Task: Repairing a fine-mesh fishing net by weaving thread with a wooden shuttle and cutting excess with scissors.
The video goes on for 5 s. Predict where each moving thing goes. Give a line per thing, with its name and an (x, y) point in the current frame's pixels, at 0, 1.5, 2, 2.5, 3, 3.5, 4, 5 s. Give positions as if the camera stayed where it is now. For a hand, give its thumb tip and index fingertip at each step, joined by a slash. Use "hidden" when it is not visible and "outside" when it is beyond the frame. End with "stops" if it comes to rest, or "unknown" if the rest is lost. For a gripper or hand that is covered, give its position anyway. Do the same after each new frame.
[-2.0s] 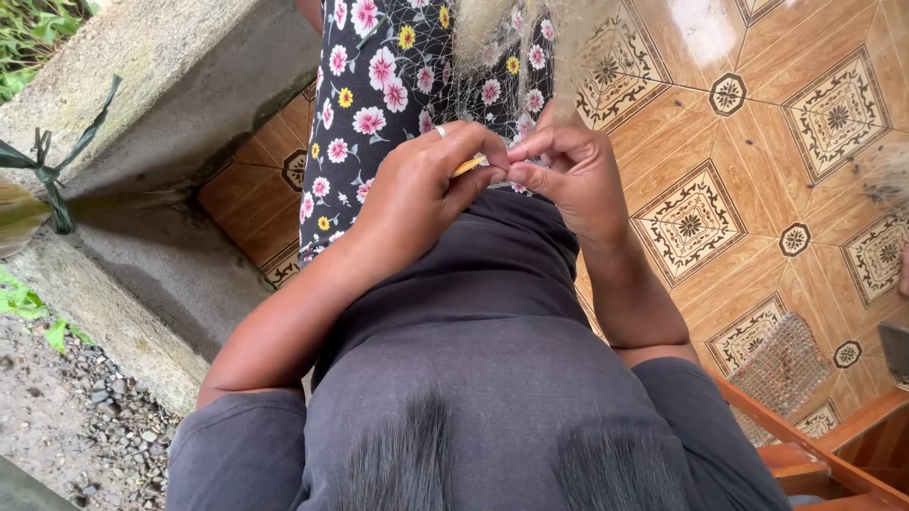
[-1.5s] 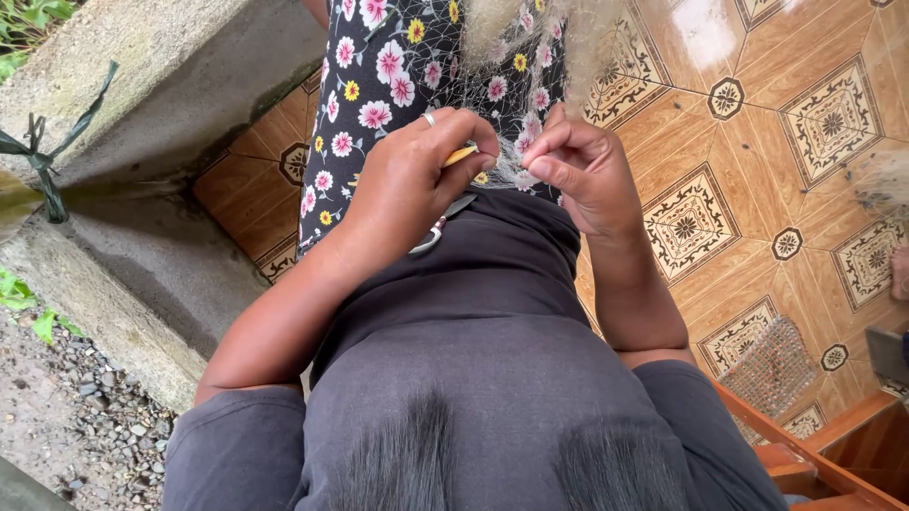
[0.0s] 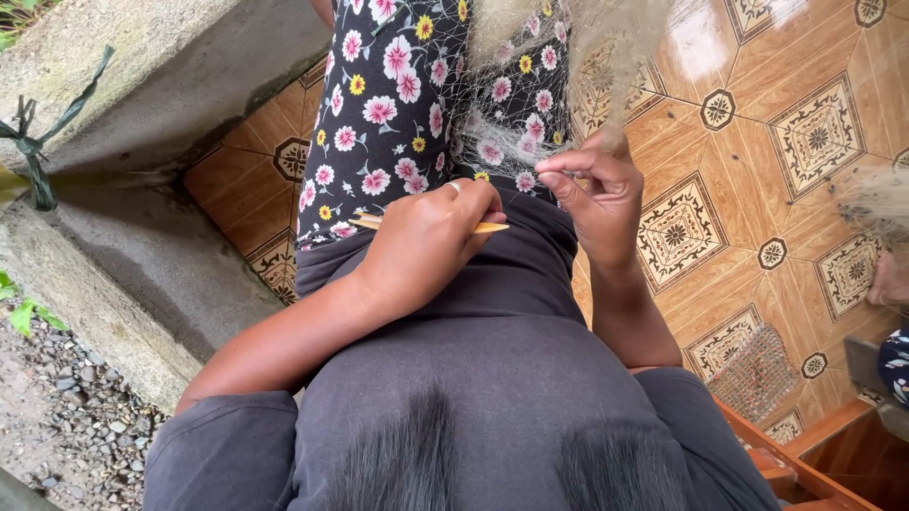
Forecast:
yellow wooden netting shuttle: (429, 224) (479, 194) (478, 177) (473, 164) (466, 168) (451, 122) (478, 161) (482, 153)
pale fine-mesh fishing net: (540, 85) (543, 68) (543, 66) (550, 72) stops
left hand: (494, 221)/(490, 210) (529, 187)/(531, 177) (526, 165)/(518, 160) (521, 175)/(513, 167) (517, 168)/(508, 165) (510, 137)/(504, 141) (528, 168)/(519, 162) (532, 172)/(526, 165)
right hand: (544, 171)/(545, 163) (541, 179)/(543, 175) (530, 177)/(530, 164) (587, 169)/(584, 178) (592, 175)/(592, 187) (596, 143)/(601, 146) (574, 163)/(542, 166) (570, 172)/(553, 182)

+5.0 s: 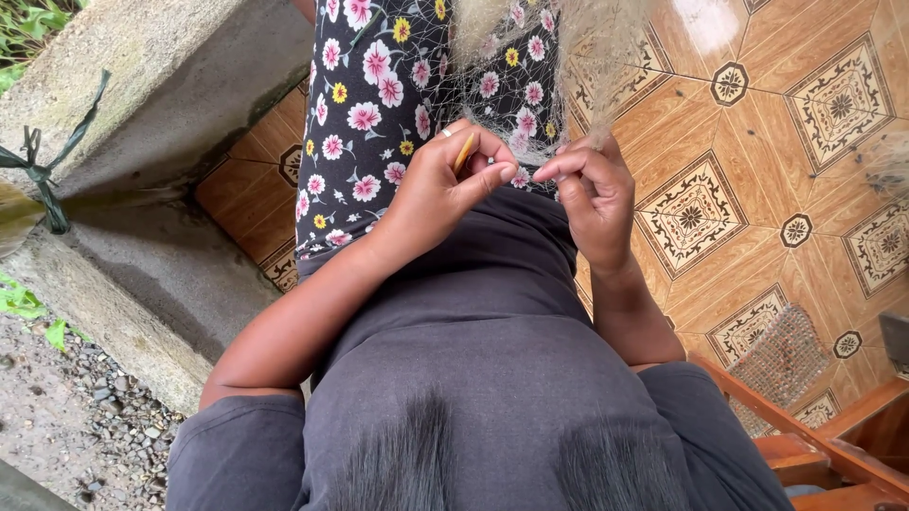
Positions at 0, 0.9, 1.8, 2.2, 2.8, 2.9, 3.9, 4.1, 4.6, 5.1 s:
yellow wooden netting shuttle: (463, 155) (465, 130) (466, 137) (455, 135) (441, 82) (441, 82) (485, 115) (485, 123) (482, 132) (476, 131)
left hand: (516, 171)/(509, 163) (522, 145)/(523, 146) (513, 160)/(505, 148) (500, 157)/(492, 147) (502, 110)/(492, 108) (501, 109)/(494, 109) (531, 148)/(526, 131) (531, 155)/(519, 125) (537, 157)/(511, 125) (516, 137)/(498, 122)
right hand: (555, 167)/(539, 179) (561, 152)/(547, 152) (568, 149)/(562, 156) (596, 136)/(594, 147) (594, 101)/(602, 104) (595, 99)/(601, 105) (581, 102)/(572, 101) (576, 94)/(567, 89) (562, 94)/(555, 90) (554, 94)/(550, 92)

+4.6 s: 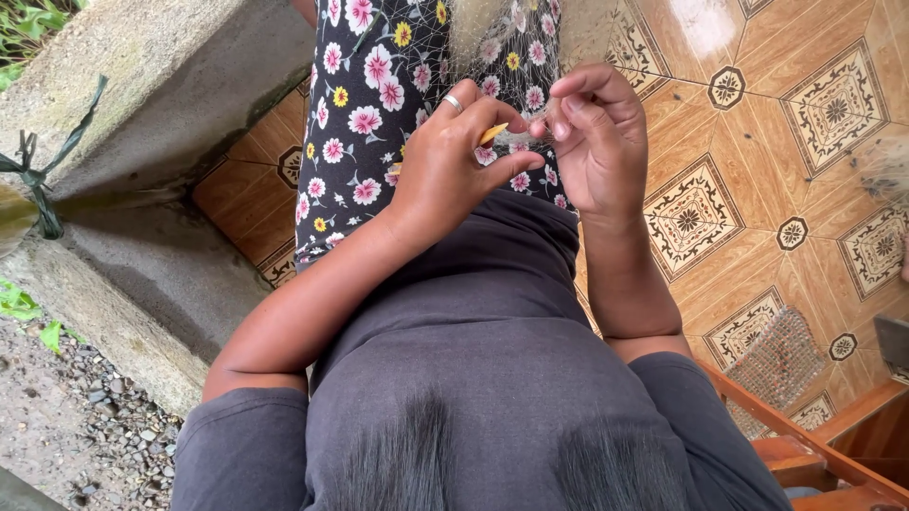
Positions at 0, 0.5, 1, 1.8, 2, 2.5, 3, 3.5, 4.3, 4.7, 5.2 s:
yellow wooden netting shuttle: (487, 135) (481, 134) (457, 149) (474, 169) (477, 166) (461, 163) (461, 163) (451, 178) stops
pale fine-mesh fishing net: (525, 68) (524, 63) (523, 72) (531, 78) (535, 79) (534, 73) (525, 73) (519, 70) (514, 64) (511, 58) (510, 51)
left hand: (542, 160)/(516, 128) (520, 140)/(503, 125) (487, 141)/(477, 140) (504, 173)/(496, 164) (508, 168)/(499, 163) (491, 157)/(486, 155) (496, 168)/(489, 162) (489, 167)/(485, 162) (478, 161)/(472, 158) (482, 158)/(478, 157) (467, 156)/(475, 153)
right hand: (567, 98)/(561, 94) (559, 98)/(556, 96) (578, 113)/(580, 116) (560, 159)/(549, 170) (565, 152)/(554, 165) (562, 140)/(555, 168) (536, 149)/(523, 168) (509, 206)/(493, 199) (506, 203)/(492, 151) (494, 162)/(491, 143) (480, 147)/(488, 136)

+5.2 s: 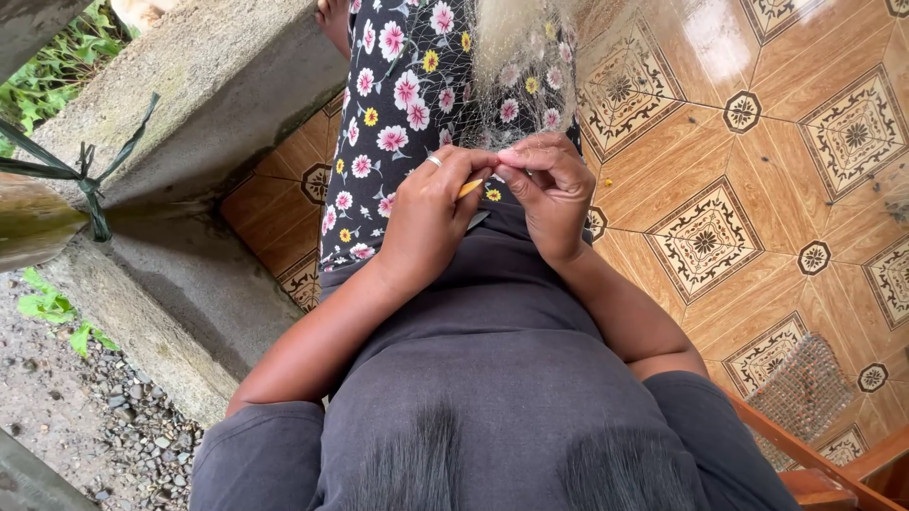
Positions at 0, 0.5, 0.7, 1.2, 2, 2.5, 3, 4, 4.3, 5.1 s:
yellow wooden netting shuttle: (467, 187) (448, 169) (446, 168) (470, 188) (450, 210) (438, 237) (417, 232) (424, 229) (415, 221) (472, 144)
pale fine-mesh fishing net: (528, 77) (527, 76) (525, 75) (525, 75) (527, 77) (527, 89) (525, 90) (523, 96) (517, 91) (535, 81)
left hand: (486, 172)/(494, 170) (489, 170)/(498, 173) (488, 169)/(500, 167) (497, 173)/(504, 166) (485, 184)/(504, 157) (475, 239)/(469, 205) (458, 235)/(442, 200) (465, 200)/(462, 198) (481, 200)/(481, 204) (522, 180)/(501, 124)
right hand: (498, 165)/(506, 155) (495, 166)/(505, 155) (494, 166)/(504, 159) (509, 161)/(511, 159) (512, 155)/(515, 156) (507, 189)/(505, 191) (498, 184)/(500, 189) (495, 204)/(498, 200) (547, 175)/(565, 170) (566, 132)/(565, 137)

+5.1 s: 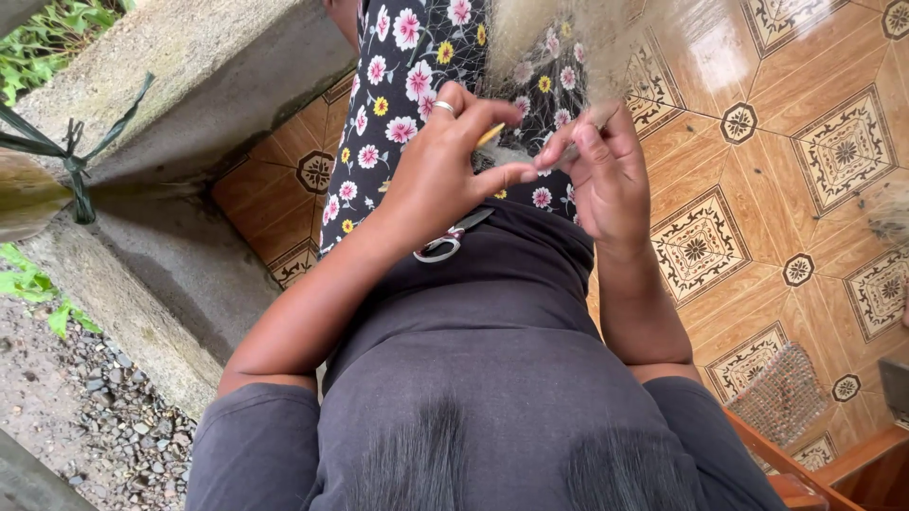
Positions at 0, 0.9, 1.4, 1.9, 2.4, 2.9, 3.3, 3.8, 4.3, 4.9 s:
yellow wooden netting shuttle: (486, 138) (456, 115) (380, 133) (397, 168) (363, 198) (447, 257) (451, 323) (470, 291) (469, 229) (485, 218)
pale fine-mesh fishing net: (554, 77) (572, 89) (566, 84) (561, 81) (578, 61) (587, 42) (581, 46) (575, 64) (563, 75) (562, 91)
left hand: (535, 177)/(516, 119) (501, 118)/(487, 130) (417, 118)/(443, 100) (437, 153)/(453, 134) (395, 188)/(432, 148) (483, 275)/(472, 268) (516, 333)/(502, 331) (514, 293)/(503, 282) (524, 206)/(525, 199) (527, 196)/(525, 188)
right hand: (582, 131)/(580, 136) (616, 111)/(610, 120) (627, 97)/(615, 108) (650, 84)/(634, 100) (666, 85)/(649, 98) (649, 90)/(637, 102) (631, 99)/(617, 110) (637, 118)/(626, 122) (653, 119)/(637, 123) (629, 141)/(618, 143)

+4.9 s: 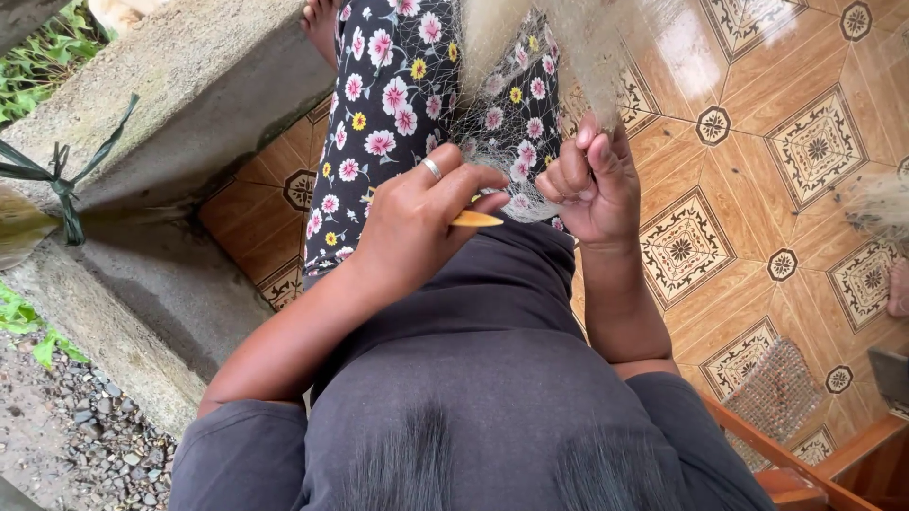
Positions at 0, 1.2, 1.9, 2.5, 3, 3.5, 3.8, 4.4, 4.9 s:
yellow wooden netting shuttle: (463, 219) (490, 200) (449, 209) (440, 145) (426, 155) (418, 164) (421, 170) (416, 156) (434, 152)
left hand: (502, 195)/(500, 187) (530, 193)/(524, 178) (495, 183)/(491, 158) (490, 155)/(482, 156) (463, 162)/(459, 176) (453, 174)/(455, 167) (455, 184)/(455, 175) (449, 169)/(451, 164) (463, 159)/(467, 156)
right hand: (600, 139)/(589, 142) (582, 149)/(567, 156) (577, 163)/(565, 171) (592, 142)/(589, 140) (580, 141)/(582, 147) (574, 140)/(567, 141) (579, 137)/(572, 137) (575, 146)/(568, 146) (595, 138)/(587, 136)

